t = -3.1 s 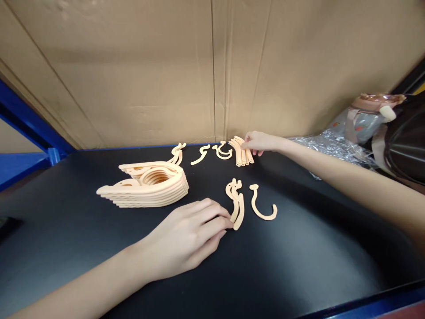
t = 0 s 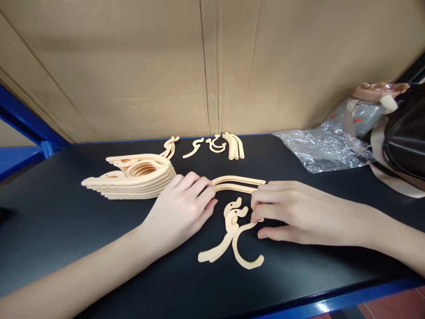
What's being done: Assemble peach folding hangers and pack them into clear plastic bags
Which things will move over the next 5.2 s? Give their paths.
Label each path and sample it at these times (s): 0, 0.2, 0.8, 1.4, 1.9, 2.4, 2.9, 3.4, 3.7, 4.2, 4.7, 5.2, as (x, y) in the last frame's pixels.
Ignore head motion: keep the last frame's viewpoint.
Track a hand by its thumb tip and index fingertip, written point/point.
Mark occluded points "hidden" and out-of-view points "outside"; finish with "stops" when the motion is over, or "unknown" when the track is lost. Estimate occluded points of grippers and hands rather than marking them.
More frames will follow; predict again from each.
peach hanger hook: (236, 247) (237, 246) (275, 156) (250, 166) (249, 161) (246, 167) (244, 170) (245, 171) (243, 174) (244, 175) (244, 176) (247, 174)
peach curved hanger arm: (234, 187) (234, 190) (237, 183) (228, 222) (191, 223) (218, 208) (205, 210) (209, 207) (210, 207) (212, 209) (210, 208) (204, 202)
left hand: (214, 196)/(212, 194) (213, 195)/(210, 193) (208, 186)/(206, 189) (213, 180)/(221, 184) (214, 183)/(222, 182) (232, 213)/(233, 195) (231, 218)/(239, 209) (225, 217)/(241, 210) (227, 217)/(243, 206) (229, 219)/(241, 207) (232, 219)/(242, 212) (221, 212)/(241, 201)
right hand: (259, 235)/(261, 228) (260, 226)/(269, 230) (271, 173)/(277, 177) (250, 192)/(253, 191) (251, 185)/(243, 177) (247, 203)/(239, 190) (246, 200)/(241, 193) (246, 196)/(241, 190) (245, 198)/(240, 193) (246, 199)/(241, 198) stops

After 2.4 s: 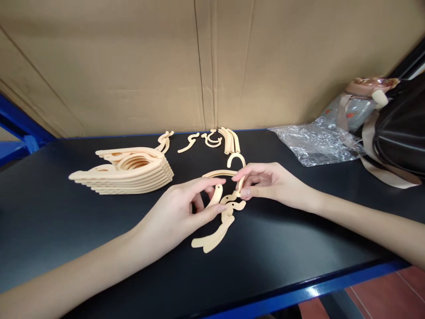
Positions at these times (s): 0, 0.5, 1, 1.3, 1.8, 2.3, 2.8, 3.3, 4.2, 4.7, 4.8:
peach hanger hook: (240, 159) (239, 163) (240, 163) (238, 166) (238, 168) (238, 168) (241, 166) stops
peach curved hanger arm: (212, 200) (199, 203) (203, 200) (205, 200) (206, 202) (204, 201) (199, 195) (193, 195) stops
left hand: (227, 205)/(228, 188) (225, 210)/(234, 202) (220, 210)/(235, 202) (222, 209)/(237, 198) (224, 211)/(236, 199) (226, 211)/(237, 204) (216, 205)/(236, 194) (210, 203)/(229, 190) (206, 201)/(226, 188) stops
right hand: (242, 195)/(234, 183) (241, 192)/(235, 185) (240, 189)/(236, 183) (240, 190)/(235, 186) (241, 191)/(236, 190) (239, 193)/(234, 192) (238, 192)/(234, 192) (237, 190)/(235, 189) stops

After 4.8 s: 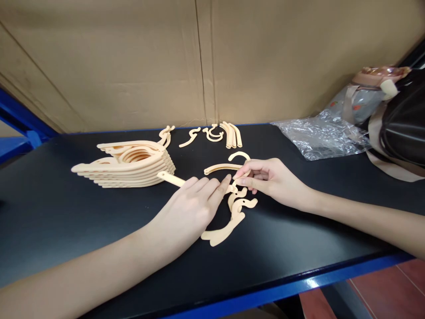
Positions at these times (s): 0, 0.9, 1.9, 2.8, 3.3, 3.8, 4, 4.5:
peach hanger hook: (246, 157) (230, 151) (205, 155) (212, 157) (217, 160) stops
peach curved hanger arm: (193, 188) (204, 194) (175, 211) (179, 212) (184, 217) (189, 212) (186, 213) (185, 215)
peach curved hanger arm: (225, 167) (236, 166) (240, 163) (236, 179) (238, 187) (240, 191) (239, 187) (239, 186)
left hand: (209, 192)/(229, 179) (224, 192)/(226, 184) (210, 174)/(213, 180) (217, 179)/(221, 180) (220, 188)/(224, 190) (218, 185)/(229, 180) (218, 181)/(229, 177) (219, 186)/(230, 183)
right hand: (236, 182)/(236, 184) (244, 174)/(233, 165) (243, 166)/(240, 165) (239, 177)/(239, 179) (237, 192)/(243, 183) (236, 199)/(254, 190) (237, 198)/(251, 186) (235, 191)/(248, 180)

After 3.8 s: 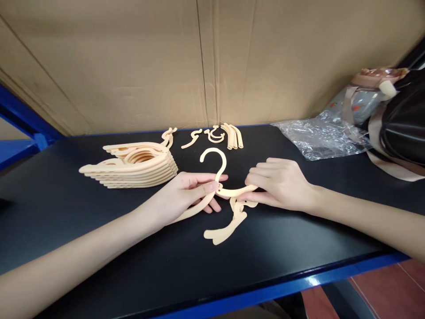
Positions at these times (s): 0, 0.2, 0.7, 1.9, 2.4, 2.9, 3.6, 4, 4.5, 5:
peach hanger hook: (222, 157) (221, 156) (222, 158) (222, 157) (224, 157) (225, 158) (224, 158) (225, 164) (236, 164) (241, 169)
peach curved hanger arm: (193, 211) (189, 212) (189, 214) (193, 210) (196, 206) (196, 206) (202, 207) (215, 204) (241, 183) (247, 184)
peach curved hanger arm: (242, 191) (241, 187) (241, 186) (243, 188) (243, 189) (243, 187) (232, 159) (231, 164) (235, 154) (235, 163)
left hand: (220, 185)/(232, 180) (221, 181)/(231, 177) (221, 186)/(232, 183) (223, 186)/(231, 184) (223, 184)/(230, 177) (225, 185)/(232, 181) (229, 190)/(229, 204) (229, 218)/(238, 190) (225, 192)/(232, 181) (222, 196)/(231, 190)
right hand: (238, 198)/(256, 190) (239, 198)/(252, 185) (237, 191)/(250, 180) (238, 199)/(257, 188) (237, 196)/(264, 190) (238, 194)/(264, 190) (237, 196)/(227, 177) (237, 192)/(234, 184) (251, 164)/(250, 163) (253, 162)/(248, 166)

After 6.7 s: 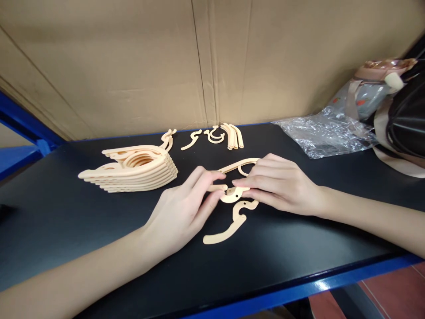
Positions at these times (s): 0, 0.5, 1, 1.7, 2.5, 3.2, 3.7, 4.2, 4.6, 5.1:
peach hanger hook: (241, 170) (241, 170) (241, 173) (232, 168) (233, 172) (233, 173) (231, 173) (231, 172) hidden hidden
peach curved hanger arm: (237, 165) (238, 164) (233, 166) (227, 165) (227, 166) (227, 168) (226, 170) (225, 167) (230, 166) (228, 161)
peach notched hanger tip: (224, 191) (229, 204) (217, 192) (215, 194) (217, 193) (217, 199) (217, 201) (216, 205) (222, 182) (226, 176)
left hand: (218, 192)/(223, 182) (233, 208)/(218, 211) (221, 194)/(203, 209) (227, 200)/(203, 208) (224, 198)/(206, 206) (223, 199)/(207, 207) (227, 205)/(209, 205) (221, 203)/(214, 210) (216, 200)/(221, 203) (208, 191)/(222, 196)
right hand: (245, 194)/(235, 187) (241, 204)/(240, 200) (246, 197)/(240, 192) (243, 196)/(238, 192) (240, 195)/(239, 195) (240, 198)/(240, 197) (239, 196)/(238, 197) (241, 202)/(240, 200) (241, 205)/(235, 196) (240, 193)/(235, 182)

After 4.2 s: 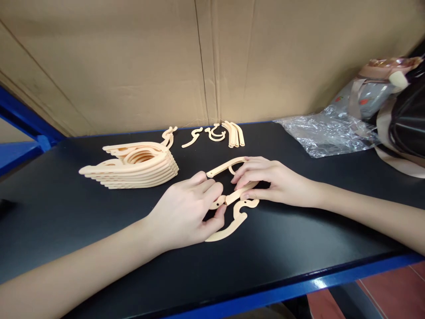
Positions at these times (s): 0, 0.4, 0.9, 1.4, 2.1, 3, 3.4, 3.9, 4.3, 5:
peach hanger hook: (232, 170) hidden hidden hidden (227, 171) (214, 191) (212, 193) hidden hidden hidden
peach curved hanger arm: (241, 191) (242, 192) (242, 189) (240, 194) (227, 191) (220, 173) (220, 170) (221, 169) (219, 172) (218, 172)
peach curved hanger arm: (226, 165) (231, 163) (230, 159) (232, 156) (231, 170) (221, 200) (226, 202) (228, 196) (225, 198) (221, 199)
peach notched hanger tip: (216, 203) (223, 180) (227, 174) (225, 177) (211, 171) (222, 179) stops
peach notched hanger tip: (236, 221) (236, 221) (236, 221) (236, 221) (236, 221) (236, 221) (246, 227) (254, 192) (262, 189) (257, 175)
left hand: (222, 201)/(215, 207) (217, 198)/(222, 200) (208, 188)/(223, 194) (226, 205)/(218, 198) (207, 179)/(212, 179) (201, 183)/(215, 189) (219, 190)/(221, 186) (220, 195)/(226, 189) (221, 190)/(215, 188) (227, 205)/(229, 199)
right hand: (242, 200)/(241, 198) (242, 203)/(235, 194) (241, 191)/(236, 180) (244, 169)/(239, 168) (247, 172)/(237, 172) (243, 212)/(235, 199) (255, 210)/(241, 210) (256, 171)/(242, 175) (246, 188)/(246, 182) (265, 168)/(252, 178)

